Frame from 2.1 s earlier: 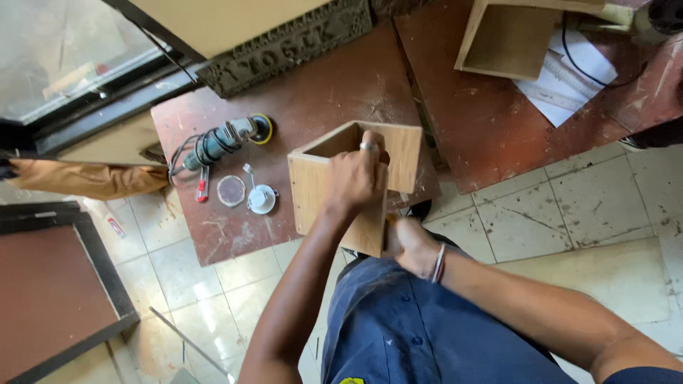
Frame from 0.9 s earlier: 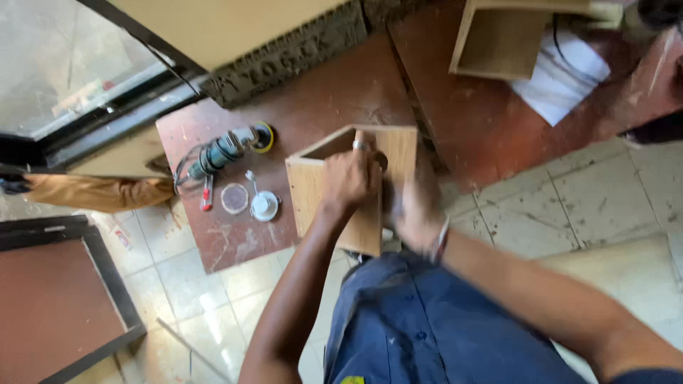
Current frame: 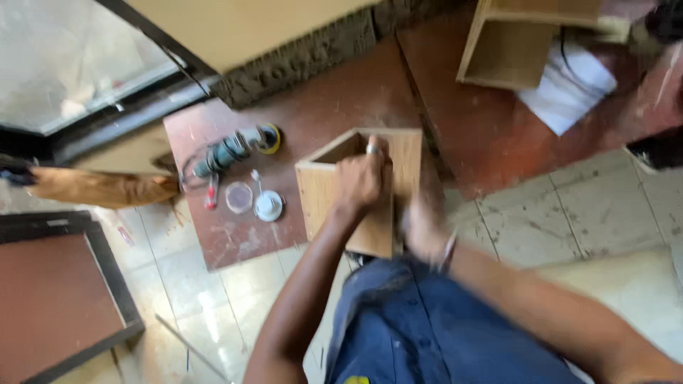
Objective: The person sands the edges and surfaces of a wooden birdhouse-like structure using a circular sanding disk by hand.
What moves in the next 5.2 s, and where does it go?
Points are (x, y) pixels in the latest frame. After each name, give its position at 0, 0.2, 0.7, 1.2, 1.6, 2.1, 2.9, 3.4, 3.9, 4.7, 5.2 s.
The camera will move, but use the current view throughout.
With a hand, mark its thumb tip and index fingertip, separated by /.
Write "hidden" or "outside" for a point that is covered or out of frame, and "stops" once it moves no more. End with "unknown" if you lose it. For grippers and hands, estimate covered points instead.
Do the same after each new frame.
round hand sanding pad: (406, 224) (404, 236) (407, 186) (403, 236) (402, 234) (396, 185) (397, 222) (398, 181) (402, 217) (392, 165) (393, 225)
left hand: (380, 166)/(382, 160) (379, 163)/(383, 152) (387, 170)/(381, 157) (390, 172)/(384, 157) (390, 168)/(380, 161) (376, 159)/(365, 147) (368, 146)/(359, 132) (379, 155)/(368, 148) (376, 154)/(365, 142) (373, 156)/(364, 145) (364, 155)/(355, 146)
right hand: (388, 225)/(379, 227) (402, 220)/(397, 230) (413, 167)/(394, 172) (408, 211)/(400, 214) (401, 205)/(387, 200) (395, 209)/(395, 210) (393, 196)/(384, 203) (401, 163)/(389, 171) (386, 194)/(385, 191) (386, 151)/(381, 160) (380, 202)/(372, 200)

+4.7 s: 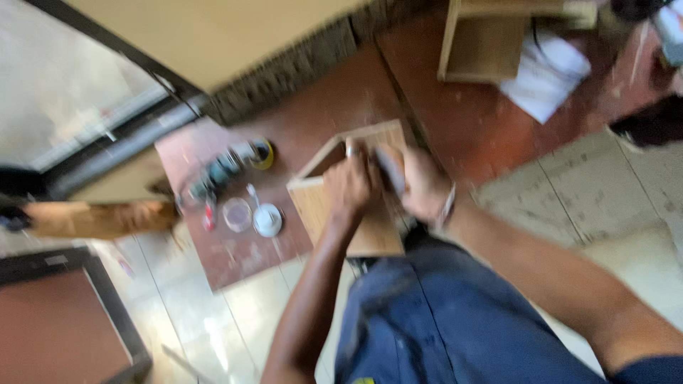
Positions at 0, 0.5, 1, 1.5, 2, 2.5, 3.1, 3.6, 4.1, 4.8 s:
three-panel wooden birdhouse frame: (350, 188) (353, 189) (350, 193) (354, 192) (355, 193) (336, 184) (347, 184) (369, 170) (392, 162) (387, 174)
round hand sanding pad: (390, 169) (395, 226) (381, 174) (391, 240) (379, 176) (424, 230) (474, 154) (479, 152) (463, 154) (417, 152)
left hand: (370, 161)/(360, 152) (362, 161)/(352, 154) (361, 163)/(352, 164) (354, 165)/(351, 160) (359, 168)/(345, 154) (280, 168)/(281, 158) (309, 155)/(320, 179) (341, 135)/(340, 153) (388, 136)/(385, 146) (372, 162)/(368, 181)
right hand: (383, 156)/(378, 165) (381, 205)/(373, 204) (378, 162)/(370, 169) (383, 206)/(374, 207) (373, 168)/(366, 172) (421, 212)/(410, 217) (462, 158)/(480, 145) (467, 163)/(485, 140) (464, 150)/(458, 138) (425, 150)/(407, 155)

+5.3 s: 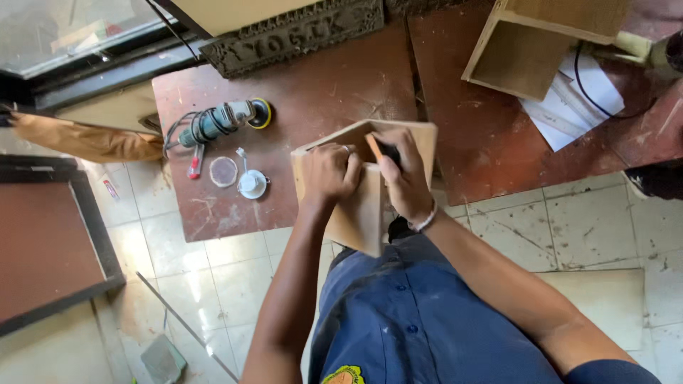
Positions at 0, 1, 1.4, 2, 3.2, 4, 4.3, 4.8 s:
three-panel wooden birdhouse frame: (361, 178) (349, 184) (349, 180) (347, 178) (342, 156) (328, 159) (331, 158) (337, 158)
round hand sanding pad: (384, 153) (371, 155) (378, 162) (365, 139) (391, 169) (370, 159) (380, 179) (404, 150)
left hand: (355, 157)/(346, 169) (338, 159)/(331, 170) (336, 153)/(330, 166) (347, 138)/(341, 153) (308, 109)/(309, 136) (349, 144)/(340, 151) (347, 142)/(340, 146) (356, 134)/(351, 139)
right hand: (381, 150)/(378, 140) (379, 150)/(364, 136) (369, 165)/(371, 148) (355, 156)/(356, 124) (400, 153)/(381, 150) (374, 170)/(377, 145) (388, 179)/(379, 159) (404, 153)/(403, 138)

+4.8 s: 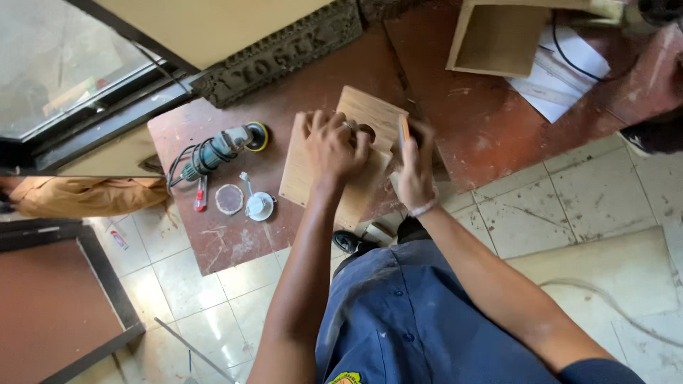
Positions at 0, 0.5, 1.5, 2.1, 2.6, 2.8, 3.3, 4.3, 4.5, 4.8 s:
three-panel wooden birdhouse frame: (341, 158) (342, 154) (344, 134) (345, 134) (343, 136) (345, 135) (343, 137) (345, 133) (345, 137) (343, 140)
round hand sanding pad: (407, 139) (402, 153) (419, 125) (424, 140) (417, 131) (440, 107) (413, 107) (436, 97) (420, 127) (462, 158)
left hand: (357, 131)/(352, 136) (366, 116)/(357, 124) (376, 90)/(371, 99) (371, 81)/(367, 76) (366, 77)/(364, 68) (369, 78)/(367, 75) (363, 91)/(358, 77) (371, 78)/(369, 82) (371, 77)/(368, 77) (398, 107)/(386, 103)
right hand: (408, 141)/(404, 127) (413, 137)/(403, 124) (396, 142)/(409, 117) (405, 151)/(415, 123) (398, 142)/(414, 117) (420, 123)/(435, 98) (400, 115)/(404, 96) (419, 120)/(425, 97) (407, 142)/(407, 126) (447, 157)/(452, 148)

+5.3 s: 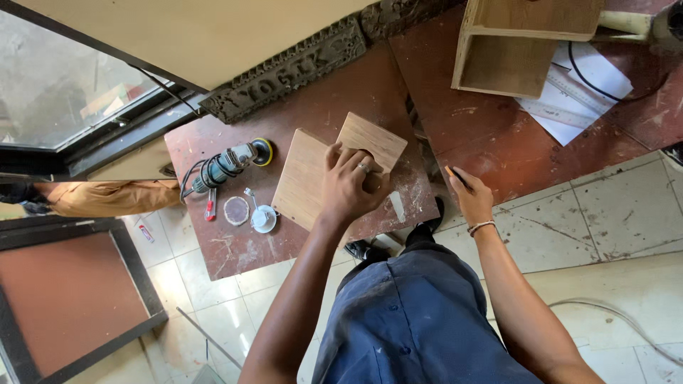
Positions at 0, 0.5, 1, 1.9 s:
three-panel wooden birdhouse frame: (334, 175) (339, 171) (348, 164) (330, 170)
round hand sanding pad: (458, 178) (472, 166) (459, 170) (386, 164)
left hand: (387, 174)/(376, 172) (386, 185)/(379, 179) (373, 162)/(377, 151) (361, 156)/(365, 124)
right hand: (451, 176)/(455, 166) (465, 164)/(467, 156) (467, 167)/(459, 151) (385, 168)/(380, 144)

